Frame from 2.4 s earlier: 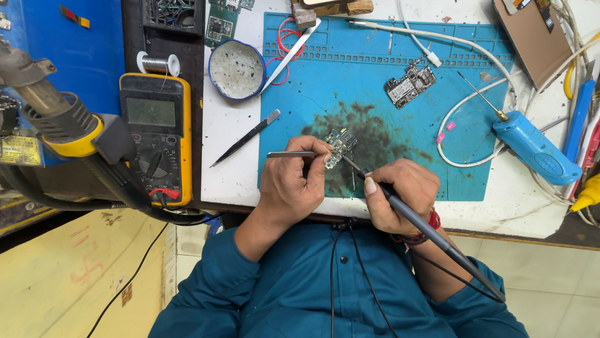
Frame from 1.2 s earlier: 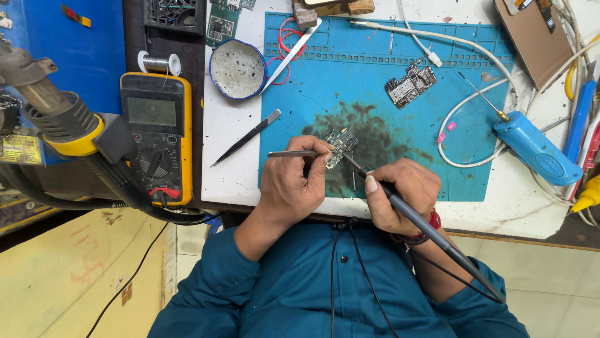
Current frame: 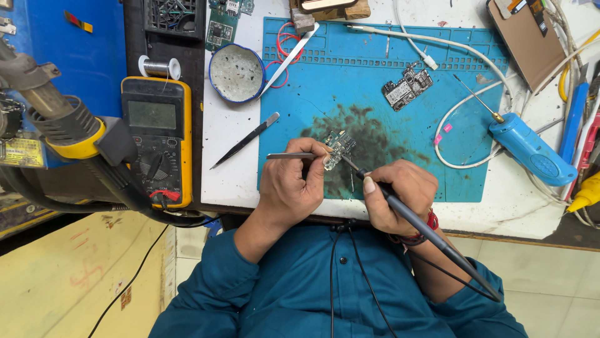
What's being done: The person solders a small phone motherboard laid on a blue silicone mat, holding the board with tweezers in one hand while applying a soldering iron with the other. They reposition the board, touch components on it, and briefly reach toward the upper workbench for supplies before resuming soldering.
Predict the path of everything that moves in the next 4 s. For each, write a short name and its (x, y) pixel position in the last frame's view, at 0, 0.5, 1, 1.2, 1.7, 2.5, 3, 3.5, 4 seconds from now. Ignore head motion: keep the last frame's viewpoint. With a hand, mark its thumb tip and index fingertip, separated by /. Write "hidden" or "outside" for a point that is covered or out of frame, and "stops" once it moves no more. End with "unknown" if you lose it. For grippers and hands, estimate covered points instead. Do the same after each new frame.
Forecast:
grey soldering iron: (407, 213) (407, 214) (408, 214) (407, 214) (410, 213) (416, 192) (349, 176) (395, 182) (427, 196)
silver metal tweezers: (297, 156) (297, 155) (297, 156) (297, 156) (296, 155) (280, 153) (261, 152) (283, 150) (297, 145)
small green phone motherboard: (338, 149) (338, 149) (338, 149) (338, 149) (338, 149) (338, 149) (326, 152) stops
left hand: (326, 154)/(319, 150) (326, 155)/(317, 150) (326, 154)/(318, 149) (326, 154)/(318, 149) (326, 153)/(318, 148) (313, 148)/(302, 142) (290, 146)/(277, 138) (313, 147)/(307, 140) (323, 143)/(318, 140)
right hand: (369, 177)/(375, 178) (369, 178)/(375, 178) (370, 178)/(376, 178) (369, 178)/(374, 178) (372, 179)/(378, 179) (389, 158)/(391, 144) (329, 170)/(330, 131) (368, 153)/(383, 141) (380, 162)/(384, 162)

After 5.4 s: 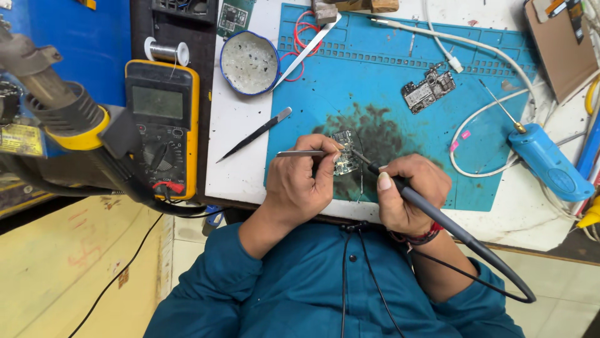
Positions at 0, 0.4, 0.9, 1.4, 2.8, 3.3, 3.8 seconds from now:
grey soldering iron: (429, 209) (429, 208) (430, 201) (431, 190) (425, 200) stops
right hand: (384, 172)/(390, 173) (385, 170)/(389, 172) (387, 166)/(391, 166) (391, 154)/(394, 148) (383, 163)/(387, 165) stops

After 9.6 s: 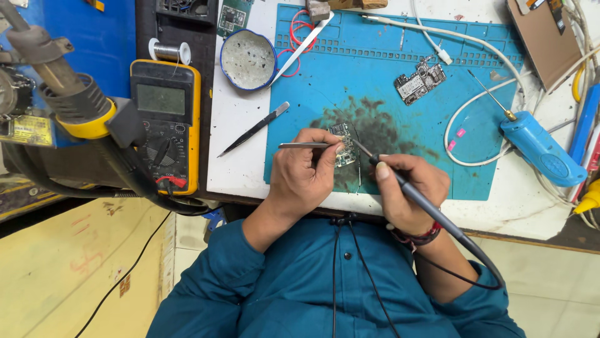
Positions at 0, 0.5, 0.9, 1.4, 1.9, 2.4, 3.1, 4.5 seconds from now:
grey soldering iron: (418, 198) (419, 204) (422, 199) (406, 179) (395, 181) (395, 182) (430, 192) (431, 195)
silver metal tweezers: (310, 146) (308, 144) (309, 140) (301, 129) (208, 77) (213, 79) (289, 144) (308, 148)
left hand: (339, 143)/(333, 140) (336, 142)/(329, 139) (337, 139)/(330, 136) (330, 130)/(327, 119) (242, 62)/(233, 55) (248, 64)/(244, 58) (324, 139)/(322, 134) (337, 145)/(333, 140)
right hand: (384, 163)/(389, 158) (378, 168)/(384, 169) (380, 165)/(384, 164) (375, 146)/(385, 138) (366, 152)/(377, 139) (363, 153)/(376, 140) (381, 159)/(386, 150) (382, 161)/(385, 162)

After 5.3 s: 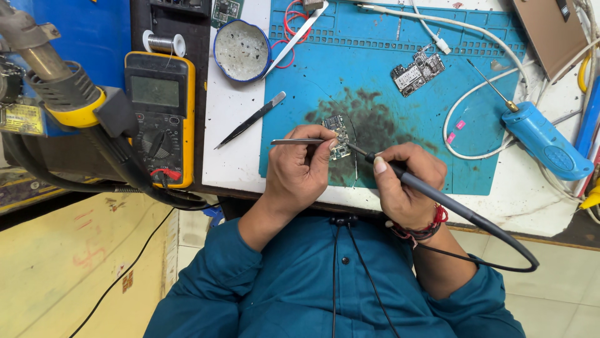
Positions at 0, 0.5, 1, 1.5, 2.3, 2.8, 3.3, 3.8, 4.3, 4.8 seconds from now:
grey soldering iron: (429, 192) (428, 191) (427, 190) (425, 190) (426, 189) (414, 189) (417, 203) stops
right hand: (381, 157)/(384, 158) (379, 156)/(383, 158) (378, 157)/(381, 158) (377, 157)/(381, 158) (377, 156)/(382, 156) (382, 158)/(395, 149) (374, 162)/(381, 166) stops

